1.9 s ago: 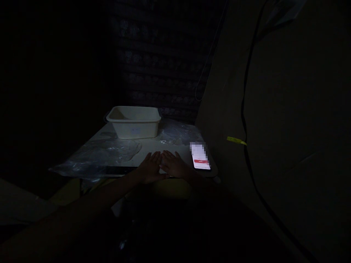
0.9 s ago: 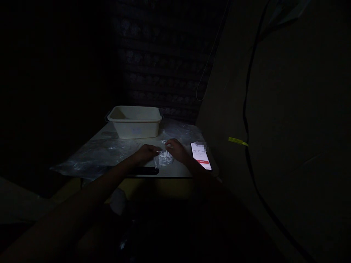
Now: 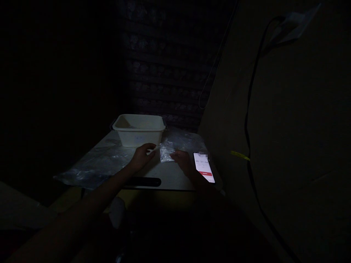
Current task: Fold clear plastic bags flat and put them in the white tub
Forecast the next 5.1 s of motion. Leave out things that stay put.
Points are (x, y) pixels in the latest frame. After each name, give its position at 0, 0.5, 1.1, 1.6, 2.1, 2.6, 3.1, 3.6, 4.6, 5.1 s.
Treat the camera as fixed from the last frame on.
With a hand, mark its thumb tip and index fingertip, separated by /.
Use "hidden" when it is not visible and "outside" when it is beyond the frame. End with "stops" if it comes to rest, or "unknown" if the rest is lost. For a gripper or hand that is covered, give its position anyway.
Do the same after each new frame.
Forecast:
clear plastic bag: (167, 151) (168, 148) (149, 140) (149, 138) hidden hidden hidden hidden hidden hidden
clear plastic bag: hidden hidden hidden hidden hidden hidden (181, 143) (181, 143) (183, 158) (170, 162)
left hand: (156, 151)/(156, 146) (138, 140)/(141, 135) (138, 151)/(139, 152) (133, 147)/(137, 146) (139, 144)/(139, 131) (144, 144)/(146, 130) (154, 149)/(158, 138) (155, 153)/(155, 153) (170, 157)/(173, 150) (160, 153)/(158, 158)
right hand: (171, 155)/(175, 160) (174, 150)/(174, 152) (154, 137)/(152, 137) (170, 118)/(167, 115) (179, 143)/(176, 143) (190, 153)/(192, 145) (195, 149)/(195, 156) (193, 149)/(192, 149) (185, 146)/(179, 143) (188, 145)/(185, 146)

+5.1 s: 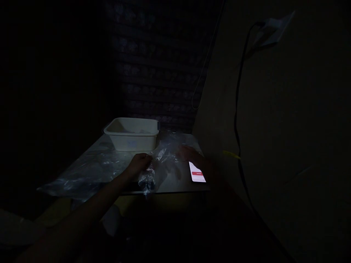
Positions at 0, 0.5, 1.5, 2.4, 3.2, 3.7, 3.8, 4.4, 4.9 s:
clear plastic bag: (163, 165) (159, 169) (165, 170) (160, 173) (157, 175) stops
left hand: (153, 157)/(151, 162) (148, 169)/(146, 162) (163, 185)/(159, 171) (158, 178)/(154, 168) (148, 169)/(150, 165) (143, 171)/(146, 159) (145, 171)/(147, 160) (144, 170)/(147, 159) (140, 169)/(148, 157)
right hand: (180, 148)/(177, 148) (173, 162)/(169, 156) unknown

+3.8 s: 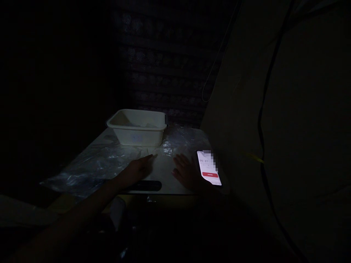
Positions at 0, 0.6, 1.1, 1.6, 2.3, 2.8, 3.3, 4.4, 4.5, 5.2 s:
clear plastic bag: (164, 172) (162, 172) (161, 172) (165, 172) (162, 173) (164, 172) (168, 171) (170, 169) (170, 169) (173, 170)
left hand: (150, 168)/(153, 156) (150, 167)/(153, 154) (145, 166)/(154, 153) (158, 169)/(162, 167) (156, 176)/(155, 162) (160, 174)/(161, 162) (157, 176)/(158, 163) (178, 218)/(189, 198) (177, 219)/(190, 199) (178, 184)/(182, 169)
right hand: (173, 172)/(172, 160) (151, 179)/(152, 170) (158, 167)/(155, 163) (175, 159)/(171, 155) (159, 166)/(156, 158) (161, 169)/(160, 159) (181, 159)/(179, 152) (189, 159)/(185, 151) (186, 159)/(183, 150) (189, 167)/(182, 164)

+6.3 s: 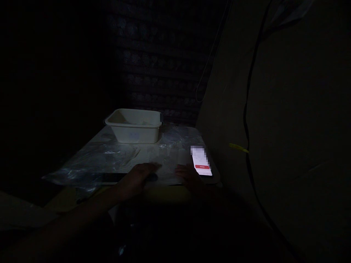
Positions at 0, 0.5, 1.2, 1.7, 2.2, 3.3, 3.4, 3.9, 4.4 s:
clear plastic bag: (167, 164) (165, 162) (164, 158) (164, 159) stops
left hand: (153, 183)/(161, 170) (152, 172)/(152, 175) (151, 162)/(148, 163) (150, 166)/(150, 159) (150, 167)/(148, 160) (154, 168)/(150, 161) (153, 168)/(150, 161) (153, 169)/(151, 161) (147, 166)/(150, 165)
right hand: (179, 179)/(174, 176) (178, 164)/(177, 170) (178, 163)/(178, 158) (179, 165)/(179, 155) (180, 164)/(180, 157) (177, 166)/(180, 154) (178, 166)/(180, 154) (176, 166)/(178, 154) (176, 167)/(176, 156)

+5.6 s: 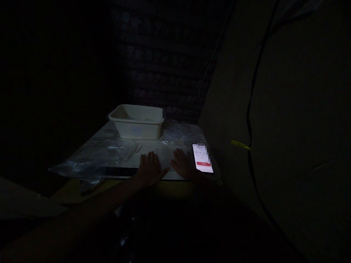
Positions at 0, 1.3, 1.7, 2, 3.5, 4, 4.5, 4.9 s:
clear plastic bag: (165, 159) (170, 156) (173, 155) (169, 150) (166, 162) stops
left hand: (167, 169)/(157, 156) (170, 172)/(173, 172) (171, 163)/(169, 165) unknown
right hand: (171, 162)/(173, 153) (182, 151)/(177, 145) (184, 151)/(179, 145) (189, 139)/(181, 140) (178, 157)/(178, 158) (179, 156)/(176, 156) stops

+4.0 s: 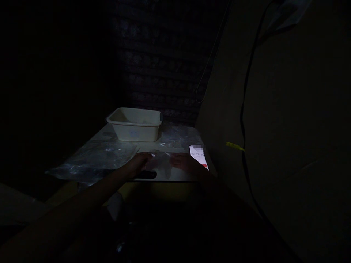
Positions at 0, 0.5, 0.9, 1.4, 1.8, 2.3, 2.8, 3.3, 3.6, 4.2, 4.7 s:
right hand: (176, 158)/(173, 158) (177, 158)/(174, 156) (176, 157)/(174, 157) (178, 156)/(174, 152) (174, 163)/(169, 157) (176, 164)/(170, 156) (163, 164)/(162, 154) (163, 171)/(164, 160) (170, 168)/(174, 158) (178, 161)/(177, 159) (165, 160)/(165, 156)

